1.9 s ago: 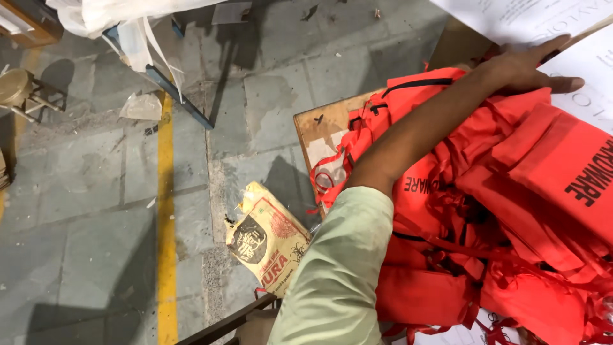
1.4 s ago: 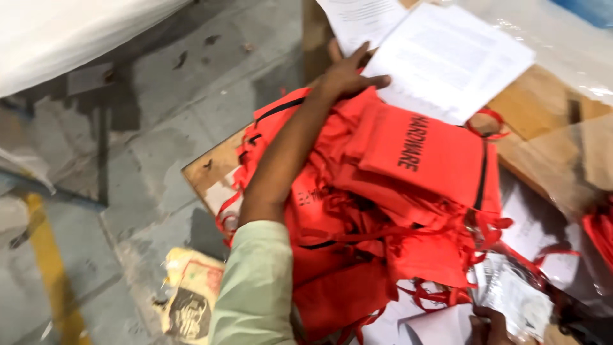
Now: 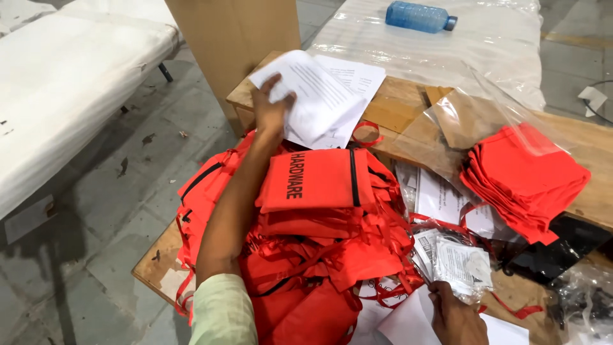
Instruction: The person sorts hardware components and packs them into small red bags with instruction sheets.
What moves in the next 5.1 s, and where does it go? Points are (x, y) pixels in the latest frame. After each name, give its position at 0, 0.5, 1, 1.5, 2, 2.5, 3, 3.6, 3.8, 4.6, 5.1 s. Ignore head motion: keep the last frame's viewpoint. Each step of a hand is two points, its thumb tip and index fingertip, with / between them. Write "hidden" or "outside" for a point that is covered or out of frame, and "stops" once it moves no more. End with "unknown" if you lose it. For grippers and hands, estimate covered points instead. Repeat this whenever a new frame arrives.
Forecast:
stack of printed white sheets: (340, 101) (340, 101) (340, 101) (340, 101) (328, 105) (321, 100) (324, 76) (329, 153) (333, 210) (420, 316) (458, 332)
single printed white sheet: (306, 91) (297, 80) (310, 90) (297, 92) (316, 97) (322, 91) hidden hidden hidden hidden hidden
folded white instruction sheet: (412, 321) (415, 328) (418, 333) (425, 333) (413, 331) (413, 329) (415, 332) (454, 325) outside stops
left hand: (295, 95)/(279, 76) (275, 82)/(268, 68) (291, 112)/(274, 99) (301, 124)/(253, 95) (293, 120)/(270, 110) (292, 116)/(275, 107) (302, 80)/(297, 69) unknown
right hand: (433, 296)/(436, 285) (431, 300)/(433, 290) (430, 300)/(433, 292) (429, 298)/(431, 289) (427, 298)/(429, 288) (428, 298)/(430, 288) (427, 295)/(429, 285) (431, 286)/(433, 281) (444, 310)/(433, 282) outside/(489, 311) outside/(549, 299)

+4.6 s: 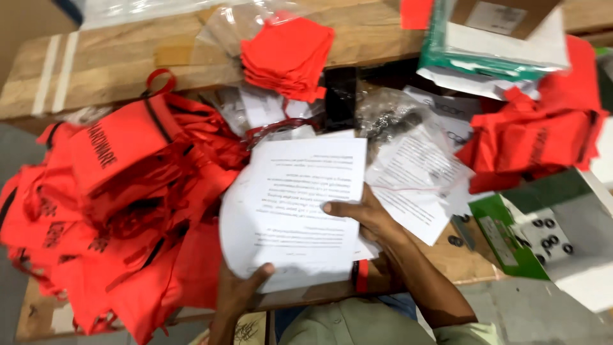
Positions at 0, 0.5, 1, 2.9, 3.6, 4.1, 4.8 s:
stack of printed white sheets: (299, 211) (324, 205) (363, 202) (534, 16) (493, 57) stops
folded white instruction sheet: (222, 200) (222, 200) (222, 200) hidden hidden (267, 158) (272, 205)
small brown cardboard box: (503, 14) (503, 14) hidden hidden outside hidden hidden
left hand: (269, 265)/(255, 244) (289, 211)/(296, 187) (305, 204)/(313, 182) outside outside (296, 210)/(292, 168) (297, 248)/(280, 213)
right hand: (328, 211)/(324, 177) (336, 196)/(340, 143) (357, 189)/(360, 149) outside outside (414, 161)/(413, 128) (316, 197)/(314, 189)

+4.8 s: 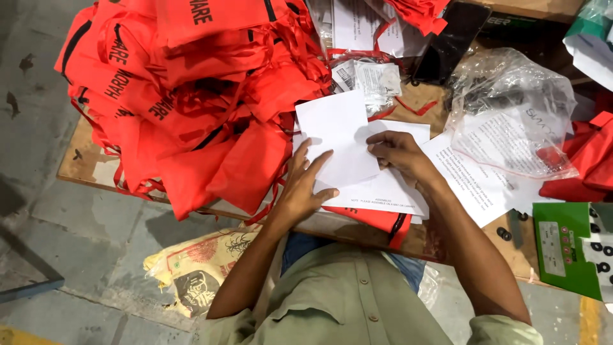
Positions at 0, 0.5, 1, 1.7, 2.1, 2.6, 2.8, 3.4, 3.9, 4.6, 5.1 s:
folded white instruction sheet: (337, 139) (331, 137) (334, 142) (336, 148) (344, 159) (369, 199) (374, 232) (384, 214) (377, 203) (382, 219) (389, 213)
left hand: (337, 195)/(330, 155) (342, 167)/(343, 161) (348, 166)/(347, 159) (338, 153)/(336, 151) (363, 195)/(360, 187) (347, 204)/(354, 182) (356, 222)/(371, 208) (357, 225)/(381, 209) (358, 188)/(360, 183) (377, 175)/(380, 167) (387, 190)/(386, 179)
right hand: (370, 150)/(368, 142) (357, 160)/(367, 134) (362, 169)/(364, 147) (373, 171)/(372, 149) (375, 171)/(371, 167) (401, 199)/(402, 174) (410, 218)/(400, 198) (410, 202)/(407, 193) (409, 201)/(410, 179) (420, 206)/(420, 184) (414, 193)/(417, 185)

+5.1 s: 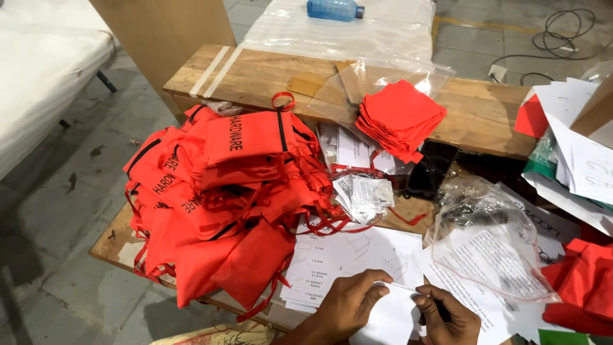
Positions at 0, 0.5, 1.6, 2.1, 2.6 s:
folded white instruction sheet: (391, 314) (390, 320) (396, 329) hidden hidden
left hand: (386, 289)/(387, 279) (388, 297)/(395, 282) (403, 309)/(399, 302) (374, 292)/(387, 292) (387, 301)/(383, 306)

